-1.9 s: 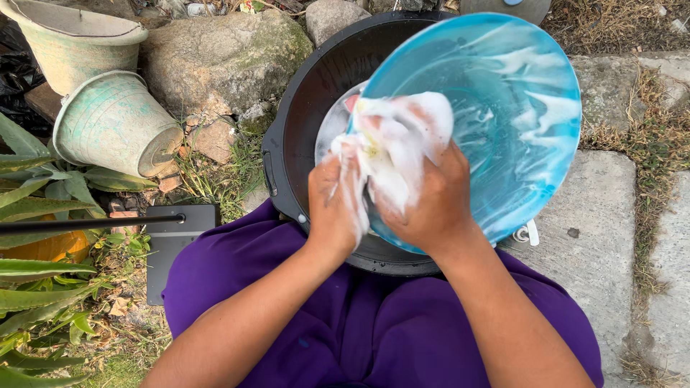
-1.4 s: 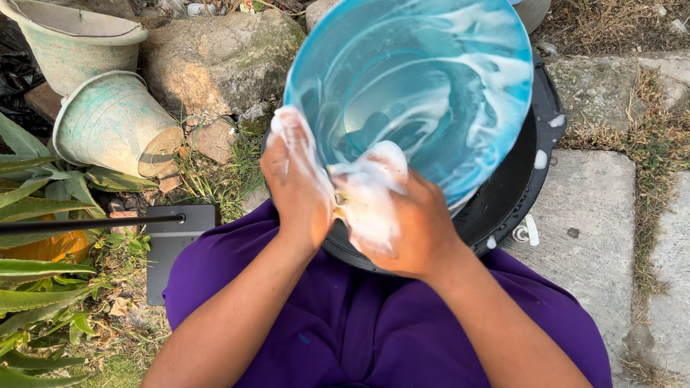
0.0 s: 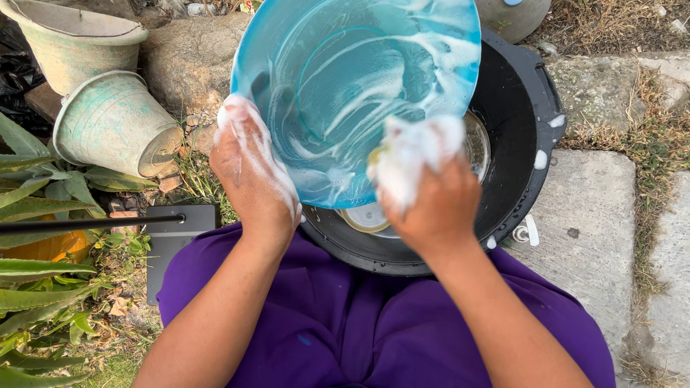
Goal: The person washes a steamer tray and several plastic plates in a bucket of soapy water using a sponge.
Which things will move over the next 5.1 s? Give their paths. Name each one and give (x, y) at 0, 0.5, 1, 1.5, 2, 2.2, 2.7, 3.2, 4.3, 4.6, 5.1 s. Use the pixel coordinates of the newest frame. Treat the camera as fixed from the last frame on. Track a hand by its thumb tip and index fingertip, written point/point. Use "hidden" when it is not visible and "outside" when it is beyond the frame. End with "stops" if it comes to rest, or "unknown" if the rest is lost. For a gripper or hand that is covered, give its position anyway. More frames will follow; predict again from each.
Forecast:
translucent blue plastic bowl: (356, 88) (415, 124) (423, 128) (431, 148) (430, 142) (421, 141) (410, 118) (351, 89) (431, 145) (441, 147) (436, 141)
soapy yellow sponge: (390, 164) (362, 141) (365, 147) (374, 116) (419, 86) (389, 106) (342, 191) (420, 123) (400, 107) (374, 120) (446, 66)
left hand: (237, 111)/(257, 123) (314, 123)/(328, 153) (322, 136)/(342, 144) (331, 145)/(346, 158) (344, 158)/(355, 169) (317, 141)/(336, 155) (297, 131)/(315, 122) (243, 92)/(269, 91) (337, 144)/(350, 171) (336, 131)/(351, 166) (335, 141)/(352, 167)
right hand: (375, 182)/(397, 139) (359, 164)/(378, 118) (349, 177)/(351, 143) (380, 123)/(408, 88) (394, 127)/(403, 91) (387, 127)/(396, 71) (342, 194)/(337, 150) (390, 160)/(404, 118) (396, 124)/(422, 76) (376, 140)/(395, 95) (413, 105)/(436, 66)

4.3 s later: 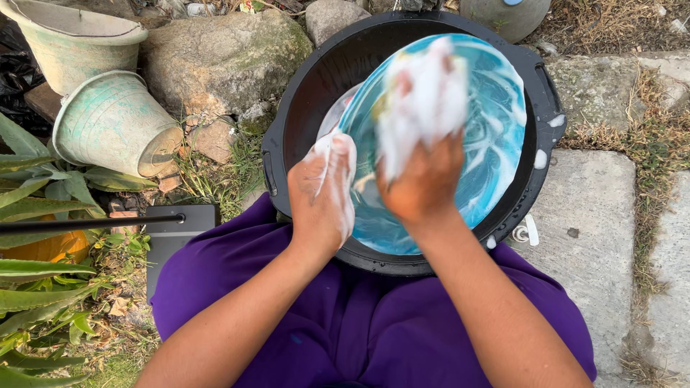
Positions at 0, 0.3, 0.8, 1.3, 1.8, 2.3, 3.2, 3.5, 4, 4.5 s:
translucent blue plastic bowl: (431, 145) (442, 147) (436, 141) (385, 92) (364, 94) (378, 114) (447, 152) (458, 152) (418, 120) (390, 102)
soapy yellow sponge: (401, 108) (375, 121) (447, 67) (352, 194) (390, 169) (464, 88) (463, 64) (412, 106) (394, 133) (352, 194)
left hand: (338, 144)/(351, 171) (337, 131)/(352, 166) (336, 141)/(353, 167) (268, 92)/(294, 110) (243, 98)/(278, 89) (269, 121)/(290, 146) (343, 140)/(362, 174) (347, 142)/(366, 173) (293, 130)/(318, 131) (286, 111)/(303, 105)
right hand: (397, 124)/(422, 76) (377, 141)/(396, 96) (414, 105)/(436, 67) (348, 206)/(356, 165) (380, 170)/(400, 142) (423, 125)/(452, 91) (427, 95)/(438, 66) (403, 117)/(423, 83) (385, 152)/(396, 109) (349, 216)/(345, 172)

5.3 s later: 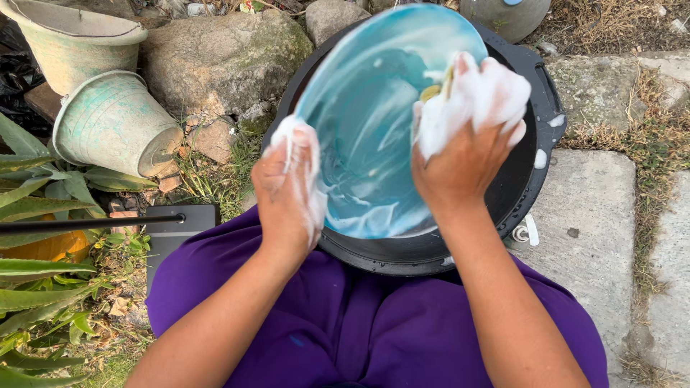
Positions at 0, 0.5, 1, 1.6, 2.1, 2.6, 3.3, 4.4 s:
translucent blue plastic bowl: (386, 121) (383, 103) (357, 92) (426, 130) (392, 124) (412, 129) (407, 149) (400, 83)
soapy yellow sponge: (444, 92) (346, 178) (382, 164) (503, 165) (405, 145) (394, 151) (458, 87) (443, 149)
left hand: (300, 137)/(315, 134) (283, 111)/(304, 113) (311, 113)/(304, 87) (320, 104)/(340, 113) (360, 136)/(368, 130) (351, 134)/(366, 150) (355, 148)/(364, 176) (313, 135)/(327, 143)
right hand: (411, 114)/(451, 73) (359, 201)/(343, 164) (376, 165)/(373, 130) (522, 137)/(510, 85) (393, 146)/(391, 113) (391, 141)/(402, 109) (418, 116)/(420, 84) (452, 127)/(428, 122)

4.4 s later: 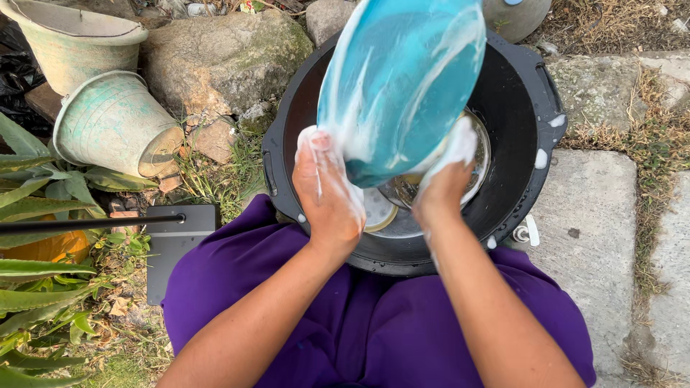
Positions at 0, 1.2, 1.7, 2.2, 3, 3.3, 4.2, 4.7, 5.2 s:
translucent blue plastic bowl: (401, 86) (365, 106) (388, 152) (378, 141) (405, 167) (424, 173) (420, 143) (416, 176) (401, 176)
soapy yellow sponge: (444, 151) (391, 127) (400, 152) (392, 147) (459, 102) (485, 103) (511, 109) (472, 101) (445, 129)
left hand: (315, 137)/(329, 146) (361, 138)/(369, 138) (364, 152)/(378, 173) (348, 156)/(362, 175) (371, 176)/(375, 169) (390, 167)/(395, 180) (344, 151)/(353, 164) (386, 163)/(388, 165) (381, 169)/(382, 177)
right hand: (453, 129)/(429, 125) (378, 137)/(388, 92) (384, 148)/(392, 125) (372, 162)/(395, 105) (431, 102)/(460, 66) (438, 114)/(456, 88) (510, 104)/(518, 65) (438, 123)/(470, 84) (441, 119)/(458, 91)

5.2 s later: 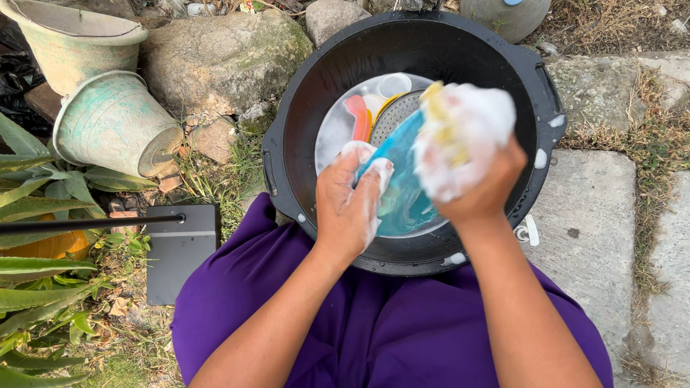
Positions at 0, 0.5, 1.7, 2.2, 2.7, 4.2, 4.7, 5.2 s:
translucent blue plastic bowl: (403, 175) (416, 159) (406, 92) (391, 70) (406, 138) (403, 160) (436, 145) (407, 102)
soapy yellow sponge: (447, 127) (413, 163) (467, 137) (413, 153) (438, 102) (412, 167) (489, 118) (440, 163)
left hand: (383, 168)/(384, 175) (381, 158)/(386, 167) (334, 147)/(347, 151) (344, 123)/(359, 119) (382, 157)/(397, 159) (392, 145)/(405, 166) (403, 189)/(400, 194) (385, 154)/(388, 147)
right hand: (444, 116)/(461, 89) (413, 143)/(433, 108) (476, 123)/(458, 111) (396, 169)/(437, 125) (429, 112)/(445, 78) (409, 157)/(415, 125) (497, 95)/(489, 85) (453, 130)/(438, 127)

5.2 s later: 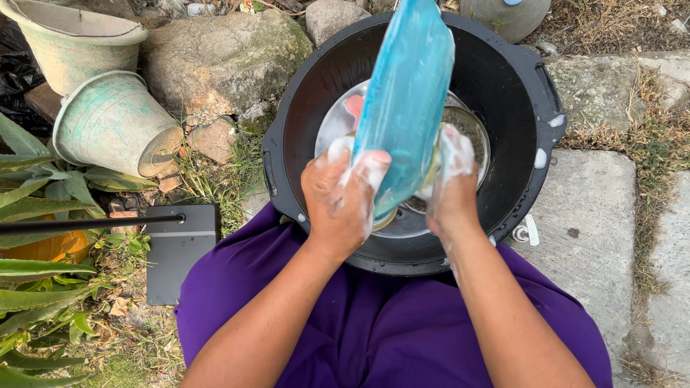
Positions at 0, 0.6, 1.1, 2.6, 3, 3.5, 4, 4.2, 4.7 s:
translucent blue plastic bowl: (404, 102) (402, 92) (414, 156) (428, 89) (407, 117) (412, 129) (366, 87) (391, 84) (417, 97)
soapy yellow sponge: (438, 164) (440, 146) (428, 161) (503, 135) (452, 117) (394, 161) (421, 144) (450, 124) (393, 148)
left hand: (382, 155)/(385, 147) (366, 127)/(371, 144) (393, 147)/(406, 142) (331, 120)/(357, 141) (364, 137)/(383, 153) (356, 133)/(391, 158) (332, 105)/(342, 130) (349, 115)/(360, 137) (340, 118)/(376, 113)
right hand: (451, 131)/(436, 128) (436, 141)/(441, 129) (418, 156)/(427, 123) (515, 116)/(506, 111) (437, 125)/(468, 84) (383, 183)/(388, 162) (411, 148)/(422, 131) (445, 122)/(442, 117) (390, 163)/(397, 140)

